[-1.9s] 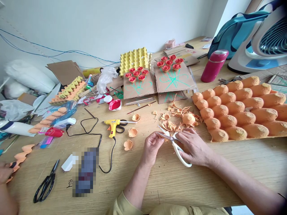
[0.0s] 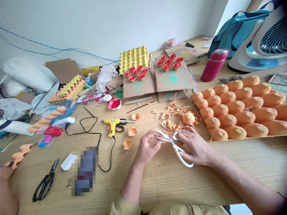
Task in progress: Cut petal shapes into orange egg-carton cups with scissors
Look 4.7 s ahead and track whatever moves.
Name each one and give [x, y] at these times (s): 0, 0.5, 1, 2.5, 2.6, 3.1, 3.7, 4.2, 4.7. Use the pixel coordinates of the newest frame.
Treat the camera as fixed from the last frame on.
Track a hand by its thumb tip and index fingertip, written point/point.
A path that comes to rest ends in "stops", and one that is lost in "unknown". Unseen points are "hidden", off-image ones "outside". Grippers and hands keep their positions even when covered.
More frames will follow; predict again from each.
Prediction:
white-handled scissors: [176, 145] [177, 140] [178, 136] [177, 141] [176, 142] [177, 145] [178, 146] stops
orange egg-carton cup: [163, 135] [163, 138] [170, 148] [157, 133] [157, 133] [159, 135] [160, 137] stops
left hand: [162, 141]/[164, 140] [162, 139]/[163, 138] [175, 149]/[170, 141] [163, 137]/[157, 126] [162, 137]/[156, 126] [164, 138]/[159, 130] [167, 140]/[160, 131] [168, 140]/[160, 132] [169, 140]/[160, 133]
right hand: [176, 152]/[180, 148] [175, 142]/[182, 145] [174, 147]/[175, 142] [173, 149]/[176, 146] [173, 149]/[176, 147] [173, 153]/[177, 149] [175, 155]/[174, 149] stops

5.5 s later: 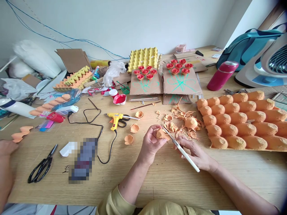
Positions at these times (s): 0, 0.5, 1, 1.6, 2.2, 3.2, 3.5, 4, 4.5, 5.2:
white-handled scissors: [181, 149] [180, 150] [180, 150] [185, 137] [185, 136] [185, 138] [178, 142] [176, 141] [176, 143] [177, 144]
orange egg-carton cup: [162, 134] [160, 134] [159, 133] [169, 137] [167, 138] [165, 135] [163, 131] [163, 130] [167, 133] [169, 135]
left hand: [168, 139]/[161, 129] [168, 138]/[161, 128] [166, 137]/[159, 126] [173, 142]/[168, 131] [171, 140]/[166, 130] [166, 135]/[164, 134] [162, 132]/[161, 133] [162, 132]/[160, 132] [167, 135]/[165, 135] [168, 137]/[168, 135]
right hand: [178, 154]/[176, 153] [177, 155]/[175, 152] [176, 154]/[179, 155] [178, 147]/[179, 144] [180, 144]/[180, 144] [182, 143]/[183, 147] [177, 145]/[183, 148] [176, 145]/[179, 142] [174, 147]/[179, 143] [176, 149]/[180, 146]

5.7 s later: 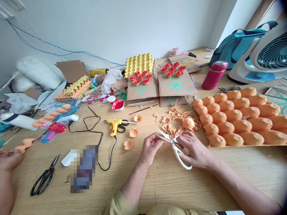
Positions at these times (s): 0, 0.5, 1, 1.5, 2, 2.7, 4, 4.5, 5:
white-handled scissors: [177, 146] [176, 147] [177, 148] [176, 146] [181, 136] [183, 132] [184, 133] [177, 145] [175, 149]
orange egg-carton cup: [165, 137] [165, 137] [164, 138] [163, 136] [166, 140] [172, 147] [169, 140] [158, 134] [157, 135]
left hand: [166, 140]/[166, 139] [166, 141]/[166, 141] [165, 141]/[165, 142] [164, 140]/[163, 142] [166, 140]/[165, 142] [169, 142]/[167, 145] [176, 147]/[169, 132] [163, 139]/[156, 127] [161, 139]/[156, 132]
right hand: [175, 152]/[183, 151] [175, 153]/[180, 150] [175, 154]/[183, 153] [175, 151]/[182, 152] [178, 140]/[181, 144] [177, 144]/[176, 137] [175, 145]/[177, 138] [173, 149]/[175, 151] [171, 154]/[173, 154]

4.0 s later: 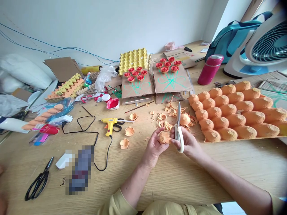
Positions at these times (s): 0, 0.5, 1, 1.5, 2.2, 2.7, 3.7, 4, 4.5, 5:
white-handled scissors: [179, 130] [173, 142] [170, 146] [171, 146] [172, 147] [172, 147] [172, 147] [171, 147] [176, 139] [173, 152]
orange egg-carton cup: [164, 137] [153, 133] [152, 133] [155, 136] [156, 137] [154, 135] [153, 134] [152, 134] [146, 135] [148, 135]
left hand: [171, 144]/[165, 129] [158, 137]/[152, 125] [156, 137]/[151, 130] [161, 139]/[155, 134] [162, 140]/[155, 134] [160, 139]/[153, 130] [158, 138]/[151, 128] [156, 137]/[150, 127] [148, 136]/[144, 130] [148, 139]/[145, 132]
right hand: [170, 142]/[172, 135] [168, 146]/[171, 148] [166, 152]/[168, 152] [167, 153]/[170, 152] [168, 153]/[171, 152] [169, 152]/[171, 153] [168, 153]/[172, 153] [168, 151]/[174, 153] [172, 140]/[181, 146] [172, 153]/[179, 156]

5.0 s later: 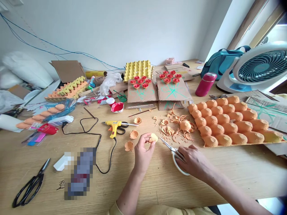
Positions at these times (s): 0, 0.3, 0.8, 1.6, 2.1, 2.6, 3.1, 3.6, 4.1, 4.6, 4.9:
white-handled scissors: [176, 155] [182, 148] [173, 153] [171, 147] [166, 145] [172, 132] [171, 134] [171, 133] [172, 132] [173, 132] [174, 135]
orange egg-carton cup: [153, 138] [157, 138] [156, 137] [143, 131] [150, 135] [156, 140] stops
orange egg-carton petal cup: [129, 146] [129, 146] [129, 146] [129, 146] [129, 146] [129, 146] [129, 146] [129, 145] [152, 142] [156, 139] [156, 138]
left hand: [154, 141]/[151, 134] [155, 143]/[159, 141] [154, 143]/[158, 142] [141, 137]/[142, 138] [149, 140]/[151, 141] [156, 145]/[156, 147] [144, 139]/[143, 136] [132, 147]/[130, 141] [155, 146]/[154, 136] [160, 143]/[158, 132] [162, 143]/[161, 132]
right hand: [175, 156]/[181, 159] [181, 149]/[188, 153] [173, 153]/[178, 156] [170, 148]/[175, 149] [166, 145]/[170, 146] [171, 135]/[178, 138] [173, 137]/[177, 137] [172, 137]/[173, 137] [172, 139]/[171, 140] [170, 140]/[169, 140] [169, 141]/[168, 141]

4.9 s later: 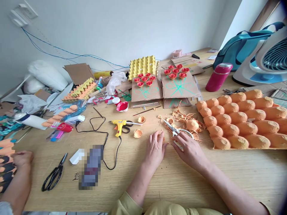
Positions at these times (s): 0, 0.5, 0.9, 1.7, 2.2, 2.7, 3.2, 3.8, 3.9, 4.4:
left hand: [165, 143]/[165, 132] [138, 133]/[138, 127] [139, 133]/[140, 129] [127, 104]/[130, 101] [114, 112]/[116, 109] [146, 108]/[149, 105] [146, 105]/[148, 104] [134, 128]/[136, 127] [132, 129]/[135, 128] [132, 131]/[135, 130]
right hand: [173, 142]/[172, 141] [173, 143]/[172, 142] [173, 142]/[173, 141] outside/[129, 213] outside outside outside/[124, 199] [150, 116]/[151, 112] [149, 114]/[150, 110] [147, 110]/[148, 106]

